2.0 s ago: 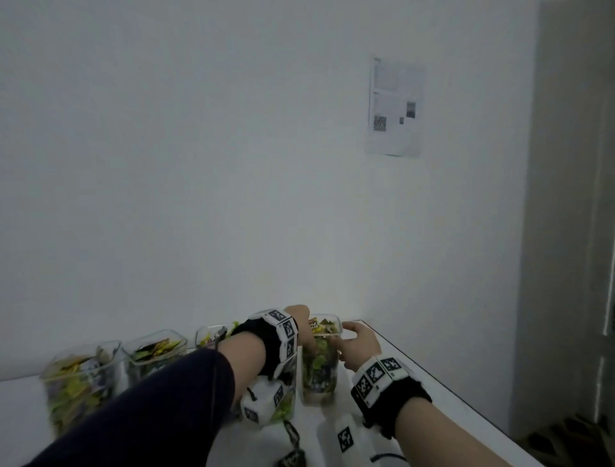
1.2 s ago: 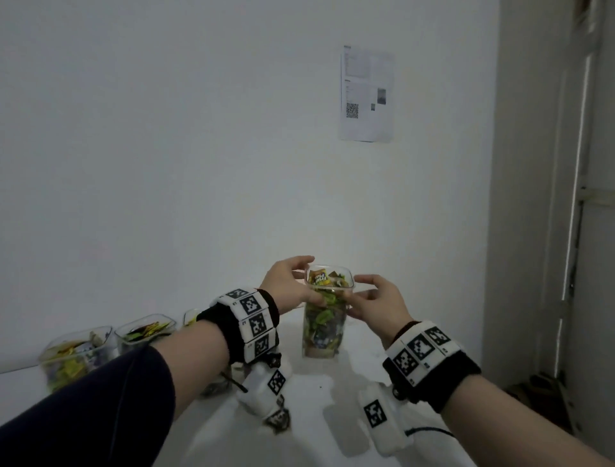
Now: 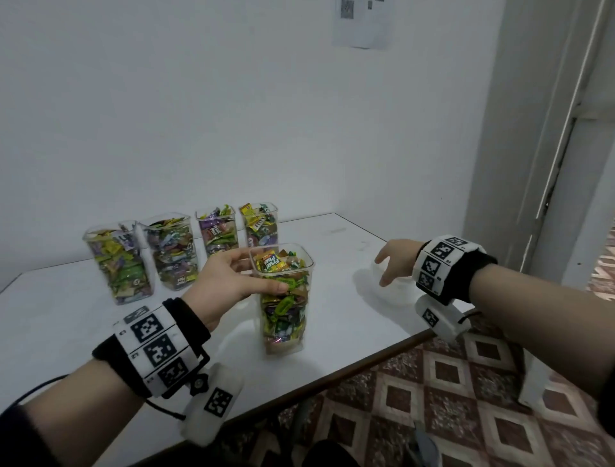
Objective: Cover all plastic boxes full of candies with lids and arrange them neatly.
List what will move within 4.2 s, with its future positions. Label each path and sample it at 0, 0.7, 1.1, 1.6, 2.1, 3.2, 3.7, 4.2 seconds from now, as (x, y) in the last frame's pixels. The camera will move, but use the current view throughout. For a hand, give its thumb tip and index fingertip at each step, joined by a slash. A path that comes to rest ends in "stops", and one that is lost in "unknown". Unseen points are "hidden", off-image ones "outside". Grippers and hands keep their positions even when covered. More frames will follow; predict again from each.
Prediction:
clear plastic box of candies: (283, 300) (237, 310) (236, 314) (236, 313) (235, 316) (232, 320) (235, 321) (238, 320)
translucent square plastic lid: (394, 276) (340, 209) (230, 238) (223, 260) (223, 267) stops
left hand: (285, 293)/(274, 254) (228, 303)/(218, 255) (232, 307)/(213, 254) (227, 305)/(219, 266) (233, 307)/(196, 248) (212, 288)/(200, 257) (209, 291)/(203, 256) (243, 326)/(219, 276)
right hand: (380, 282)/(377, 258) (352, 202)/(333, 187) (230, 218)/(228, 203) (208, 245)/(202, 246) (207, 252)/(201, 254) (242, 261)/(234, 238) (257, 286)/(243, 250) (228, 289)/(230, 240)

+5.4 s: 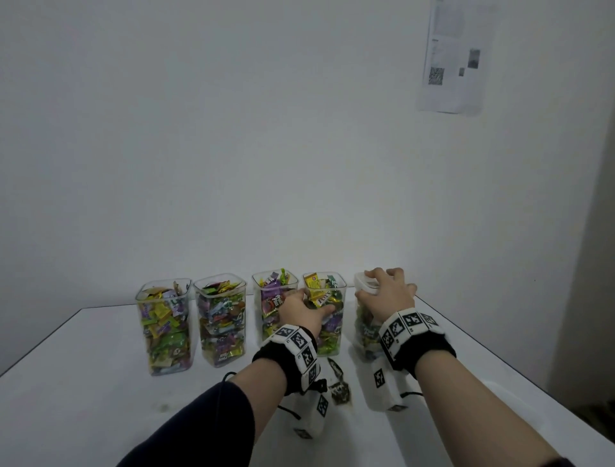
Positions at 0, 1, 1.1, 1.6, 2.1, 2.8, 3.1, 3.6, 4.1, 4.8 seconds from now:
clear plastic box of candies: (370, 323) (374, 307) stops
clear plastic box of candies: (326, 313) (312, 388) (312, 402) (329, 448) (329, 464) outside (326, 466) outside outside outside
translucent square plastic lid: hidden hidden hidden (486, 415) (458, 337) (320, 372) (321, 373) (325, 375) (321, 383) (316, 391)
left hand: (333, 303)/(304, 289) (318, 374)/(299, 347) (321, 388)/(294, 339) (339, 434)/(311, 353) (344, 451)/(313, 360) (334, 441)/(312, 364) (337, 444)/(312, 365) (340, 442)/(295, 337) (320, 385)/(314, 356) (307, 397)/(300, 354)
right hand: (360, 292)/(366, 275) (389, 290)/(384, 283) (403, 307)/(399, 302) (479, 416)/(468, 368) (456, 347)/(440, 302) (327, 331)/(330, 312) (332, 335)/(337, 329) (330, 342)/(333, 331) (335, 345)/(336, 328) (314, 367)/(318, 340)

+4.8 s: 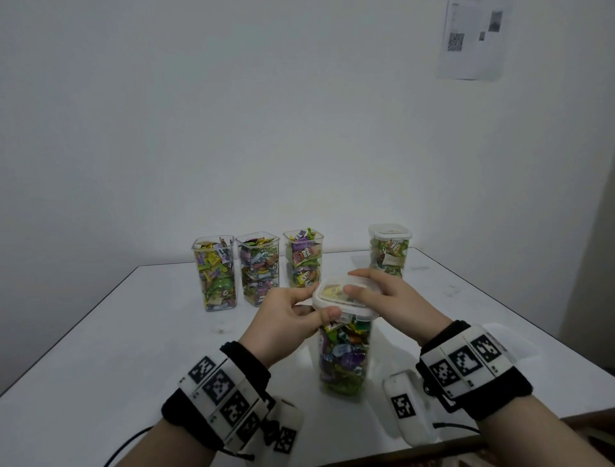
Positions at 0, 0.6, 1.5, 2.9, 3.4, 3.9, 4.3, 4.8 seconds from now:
clear plastic box of candies: (345, 345) (344, 350) (341, 353) (340, 264) (345, 262) (348, 254) stops
clear plastic box of candies: (304, 260) (304, 260) (304, 260) (309, 260) (311, 276) (343, 311) (392, 345) (365, 348)
translucent square plastic lid: (346, 295) (347, 298) (345, 299) (344, 232) stops
translucent square plastic lid: (509, 339) hidden hidden hidden hidden hidden (493, 345) (464, 339)
left hand: (337, 306)/(331, 282) (326, 306)/(331, 304) (331, 313)/(321, 297) (307, 260)/(289, 242) (309, 278)/(295, 263) (343, 319)/(330, 281) (389, 359)/(371, 305) (362, 363)/(346, 305)
right hand: (342, 287)/(344, 273) (377, 328)/(360, 278) (374, 318)/(362, 272) (345, 240)/(336, 225) (355, 253)/(338, 223) (425, 293)/(420, 279) (484, 360)/(485, 315) (471, 356)/(468, 323)

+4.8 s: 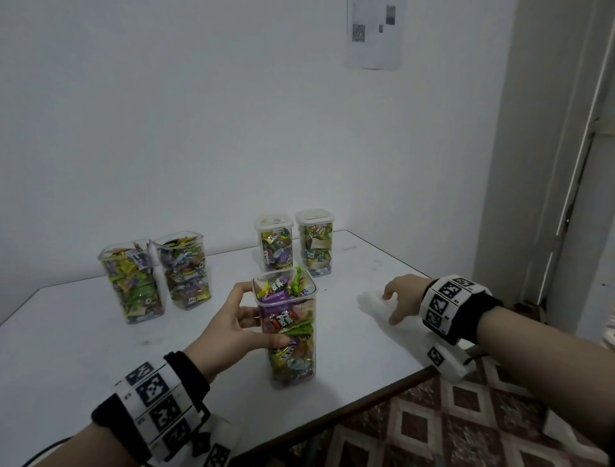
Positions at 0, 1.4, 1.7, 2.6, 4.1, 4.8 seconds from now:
clear plastic box of candies: (287, 328) (266, 336) (264, 338) (244, 337) (236, 319) (227, 263)
translucent square plastic lid: (382, 304) (254, 284) (257, 285) (240, 286) (221, 275) (224, 228)
left hand: (285, 342)/(268, 291) (261, 345)/(235, 291) (260, 346)/(242, 293) (240, 305)/(225, 273) (221, 291)/(217, 273) (197, 250)/(165, 247)
right hand: (387, 318)/(385, 290) (253, 261)/(261, 269) (259, 267)/(265, 270) (255, 270)/(249, 260) (243, 293)/(219, 273) (235, 249)/(219, 227)

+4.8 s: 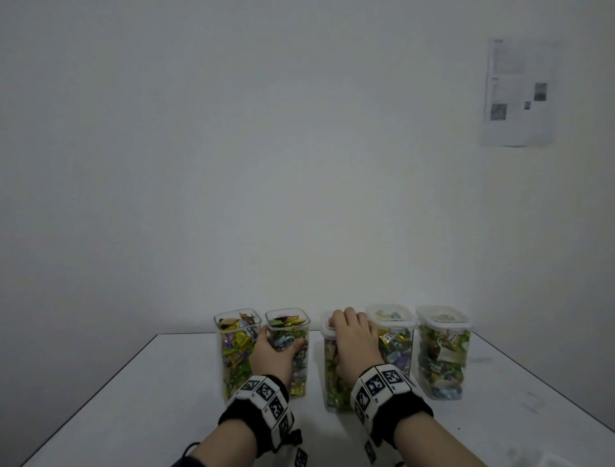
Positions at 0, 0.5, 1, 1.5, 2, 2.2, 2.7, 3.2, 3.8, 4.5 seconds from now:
clear plastic box of candies: (338, 366) (336, 354) (341, 353) (342, 347) stops
clear plastic box of candies: (289, 351) (295, 359) (296, 403) outside outside outside outside outside outside outside
left hand: (304, 338)/(270, 325) (305, 347)/(275, 327) (305, 388)/(285, 350) (345, 464)/(317, 397) outside/(356, 442) outside/(359, 448) outside/(355, 449) outside/(351, 438) outside/(318, 390) outside/(369, 433)
right hand: (345, 344)/(331, 314) (343, 341)/(329, 310) (354, 350)/(344, 317) outside/(513, 444) outside/(535, 463) (545, 458)/(521, 441) (413, 399)/(408, 350) (370, 404)/(359, 400) (363, 415)/(348, 406) (389, 416)/(374, 397)

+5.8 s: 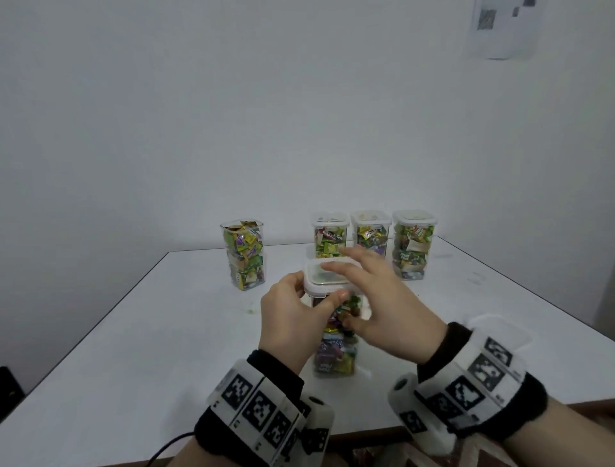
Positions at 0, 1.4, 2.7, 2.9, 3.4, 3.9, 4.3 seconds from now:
clear plastic box of candies: (334, 327) (277, 243) (296, 249) stops
clear plastic box of candies: (245, 254) (242, 253) (351, 320) (364, 325) stops
translucent square plastic lid: (332, 273) (281, 214) (293, 221) stops
translucent square plastic lid: (500, 332) (500, 332) (500, 332) (510, 335) (479, 267) (452, 244) (388, 254)
left hand: (346, 289)/(325, 270) (253, 244)/(229, 232) (352, 311)/(338, 275) (367, 317)/(351, 278) (375, 319)/(350, 277) (320, 265)/(307, 248) (332, 267)/(326, 262)
right hand: (342, 315)/(319, 258) (286, 241)/(275, 217) (454, 325)/(448, 291) (479, 351)/(466, 307) (451, 278)/(431, 264) (402, 235)/(402, 201) (377, 255)/(383, 238)

